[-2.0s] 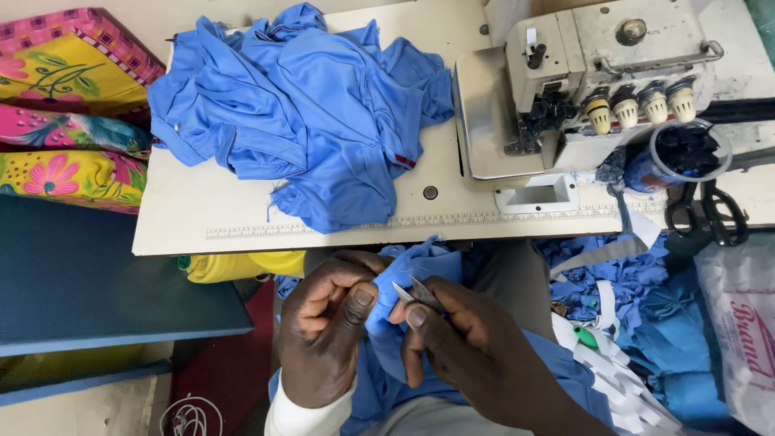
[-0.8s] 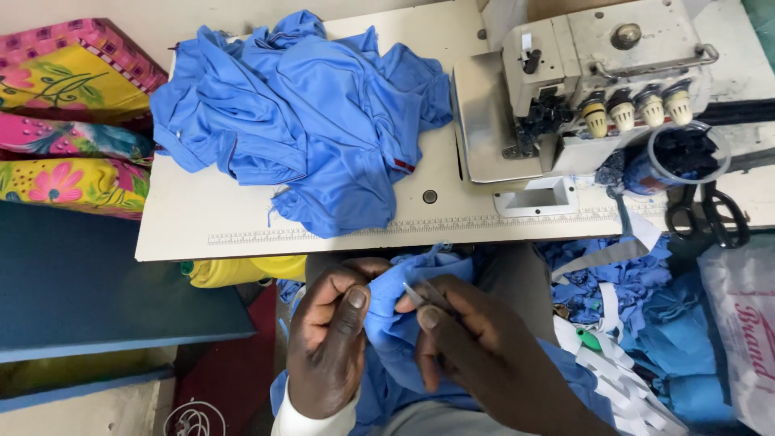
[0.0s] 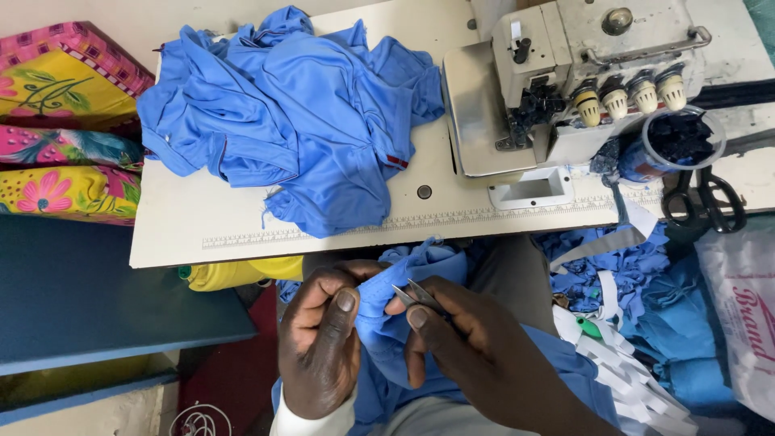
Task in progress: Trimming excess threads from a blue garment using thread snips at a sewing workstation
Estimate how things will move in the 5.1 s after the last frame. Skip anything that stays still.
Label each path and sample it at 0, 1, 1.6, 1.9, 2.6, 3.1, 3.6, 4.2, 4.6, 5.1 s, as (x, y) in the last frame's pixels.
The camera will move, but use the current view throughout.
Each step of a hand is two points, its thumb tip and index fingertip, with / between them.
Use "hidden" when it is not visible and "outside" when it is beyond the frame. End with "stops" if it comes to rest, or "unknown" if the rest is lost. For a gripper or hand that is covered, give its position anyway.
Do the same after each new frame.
blue garment: (385, 354) (390, 352) (385, 353) (387, 354) (410, 345) (411, 349) (383, 352) (377, 356) (383, 357) (384, 355)
metal thread snips: (424, 302) (430, 290) (425, 294) (426, 293) (466, 262) (443, 258) (414, 299) (414, 300) (421, 296) (423, 292)
left hand: (349, 294)/(364, 301) (340, 288)/(354, 297) (331, 288)/(345, 301) (336, 288)/(349, 300) (335, 290)/(347, 310) (392, 287)/(402, 289) (359, 282)/(374, 269) (365, 287)/(381, 277) (370, 286)/(387, 281) (347, 282)/(362, 282)
right hand: (408, 309)/(380, 318) (418, 297)/(391, 302) (410, 303)/(378, 304) (412, 301)/(383, 305) (430, 269)/(416, 245) (416, 266)/(435, 289) (409, 314)/(379, 307) (402, 309)/(379, 318) (409, 300)/(395, 325) (412, 303)/(386, 310)

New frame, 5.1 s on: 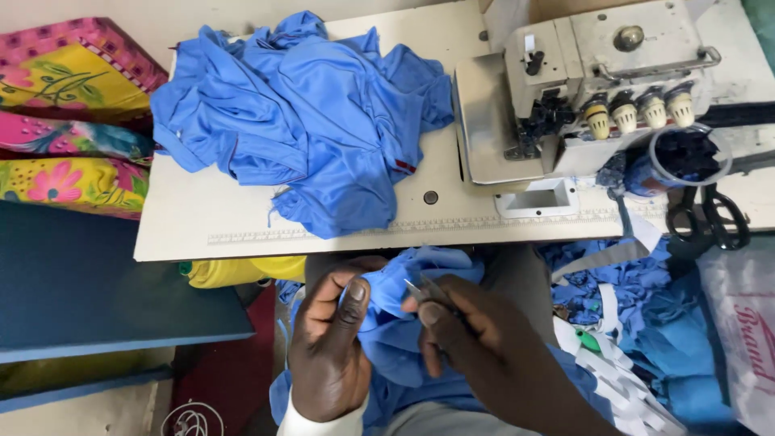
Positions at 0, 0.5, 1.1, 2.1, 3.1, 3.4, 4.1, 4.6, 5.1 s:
blue garment: (395, 357) (397, 358) (397, 358) (399, 353) (398, 356) (395, 355) (396, 354) (414, 360) (419, 347)
metal thread snips: (435, 297) (434, 299) (429, 298) (430, 297) (428, 297) (426, 297) (426, 293) (438, 287) (431, 271)
left hand: (360, 284)/(374, 284) (364, 286)/(381, 289) (382, 295)/(383, 283) (362, 271)/(377, 274) (365, 268)/(385, 275) (362, 269)/(381, 276) (366, 268)/(384, 277) (387, 278)/(394, 293) (355, 279)/(371, 285)
right hand: (425, 307)/(398, 313) (422, 307)/(395, 315) (415, 306)/(408, 333) (419, 305)/(390, 306) (418, 306)/(389, 312) (416, 306)/(387, 309) (415, 301)/(389, 310) (419, 285)/(412, 327) (415, 284)/(401, 282)

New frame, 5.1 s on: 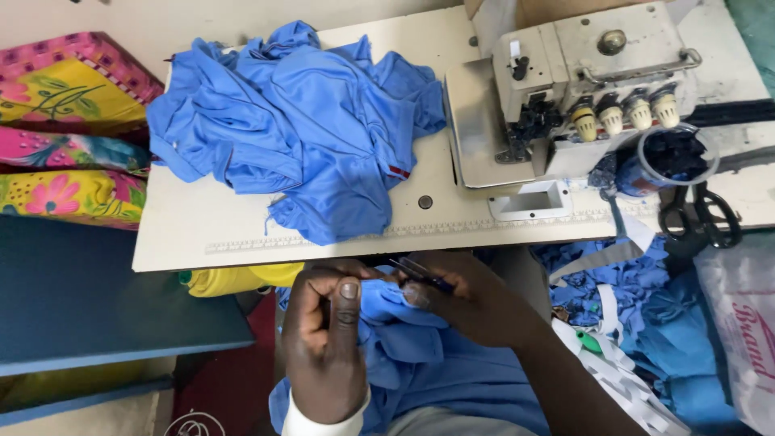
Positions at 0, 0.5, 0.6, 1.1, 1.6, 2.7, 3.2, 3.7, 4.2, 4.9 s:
blue garment: (409, 351) (402, 350) (401, 350) (409, 363) (422, 363) (422, 368) (423, 364) (420, 362) (421, 358) (424, 354)
metal thread snips: (421, 275) (440, 272) (444, 278) (437, 292) (460, 279) (466, 285) (468, 272) (447, 286) (447, 274) (470, 238)
left hand: (344, 284)/(360, 290) (341, 287)/(351, 288) (350, 287)/(355, 279) (392, 296)/(401, 289) (396, 293)/(401, 274) (407, 299)/(396, 314) (402, 311)/(380, 336) (388, 306)/(373, 322) (408, 296)/(409, 306) (404, 324)/(404, 293)
right hand: (406, 289)/(393, 287) (405, 275)/(403, 279) (414, 268)/(413, 268) (402, 281)/(403, 283) (409, 297)/(446, 293) (422, 320)/(454, 305) (436, 278)/(426, 283) (418, 293)/(416, 293) (425, 281)/(434, 297) (444, 244)/(454, 260)

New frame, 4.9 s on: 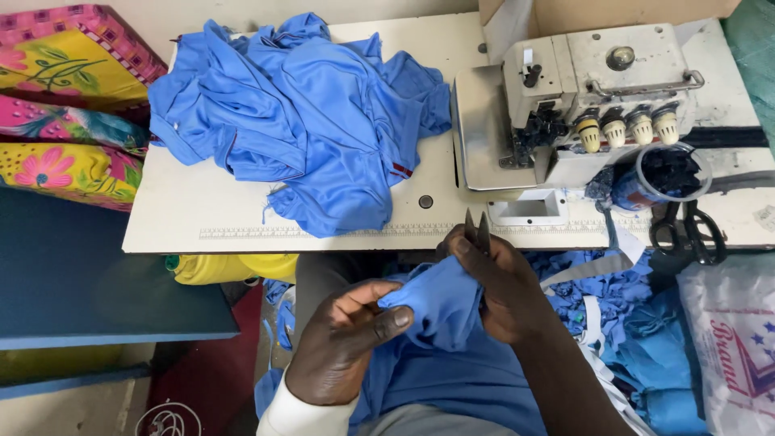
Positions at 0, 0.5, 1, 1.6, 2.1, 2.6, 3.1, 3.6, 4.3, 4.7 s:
blue garment: (426, 349) (423, 347) (369, 341) (368, 344) (373, 344) (387, 352) (378, 344) (381, 345) (382, 347) (396, 354)
metal thread snips: (478, 237) (447, 238) (409, 297) (411, 292) (413, 291) (438, 299) (417, 290) (415, 294) (416, 296) (427, 271)
left hand: (408, 318)/(408, 288) (390, 288)/(397, 276) (354, 273)/(368, 260) (357, 275)/(370, 262) (363, 278)/(374, 262) (399, 302)/(400, 296) (355, 284)/(365, 267) (357, 286)/(370, 268) (364, 287)/(379, 272) (378, 295)/(385, 279)
right hand: (453, 242)/(461, 259) (426, 235)/(428, 251) (400, 308)/(379, 300) (398, 301)/(378, 307) (399, 296)/(391, 326) (416, 293)/(430, 319) (406, 298)/(381, 308) (406, 305)/(379, 312) (406, 306)/(378, 318) (426, 274)/(402, 304)

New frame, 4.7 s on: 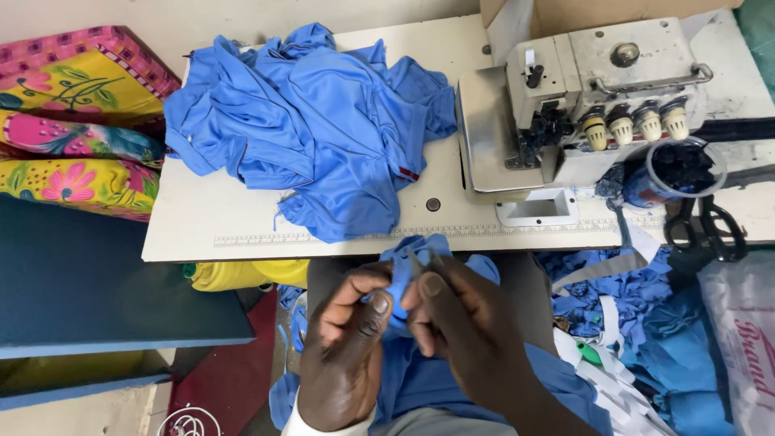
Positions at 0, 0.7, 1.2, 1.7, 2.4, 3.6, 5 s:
blue garment: (400, 357) (383, 356) (385, 356) (394, 357) (386, 354) (418, 352) (392, 356)
metal thread snips: (429, 274) (413, 303) (417, 301) (432, 303) (421, 302) (492, 243) (427, 302)
left hand: (382, 298)/(389, 283) (365, 298)/(359, 291) (372, 300)/(366, 296) (393, 303)/(385, 303) (364, 295)/(361, 293) (386, 304)/(381, 308) (382, 301)/(368, 312)
right hand: (427, 277)/(404, 308) (405, 315)/(375, 313) (405, 313)/(385, 320) (430, 288)/(418, 330) (410, 310)/(378, 306) (473, 247)/(462, 283) (414, 315)/(387, 320)

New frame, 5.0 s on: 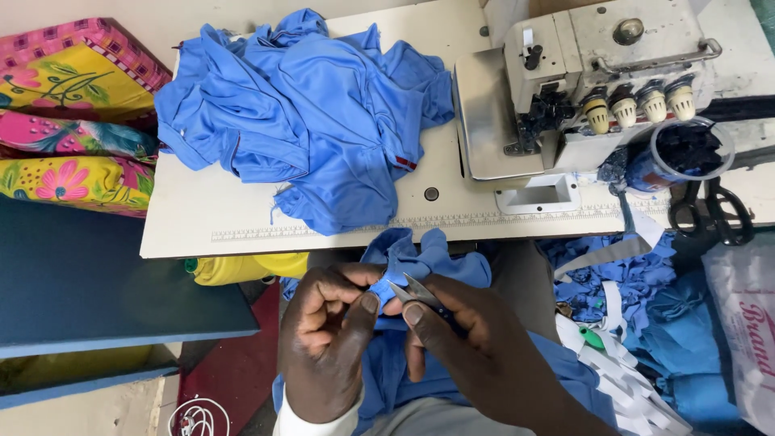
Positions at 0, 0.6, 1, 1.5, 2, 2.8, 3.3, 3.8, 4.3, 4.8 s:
blue garment: (385, 351) (389, 357) (414, 340) (382, 343) (381, 346) (389, 353) stops
metal thread snips: (420, 296) (421, 293) (538, 206) (419, 292) (416, 291) (419, 268) (418, 290) stops
left hand: (373, 296)/(359, 308) (389, 299)/(382, 295) (382, 302)/(356, 294) (373, 292)/(344, 283) (375, 296)/(348, 283) (389, 293)/(376, 278) (372, 284)/(344, 279) (370, 286)/(342, 283) (370, 290)/(344, 280) (372, 292)/(344, 280)
right hand: (407, 309)/(380, 315) (403, 304)/(397, 334) (537, 209)/(508, 248) (412, 302)/(384, 304) (411, 302)/(382, 306) (414, 278)/(394, 297) (408, 301)/(379, 302) (411, 305)/(381, 303) (411, 306)/(387, 312) (408, 306)/(389, 315)

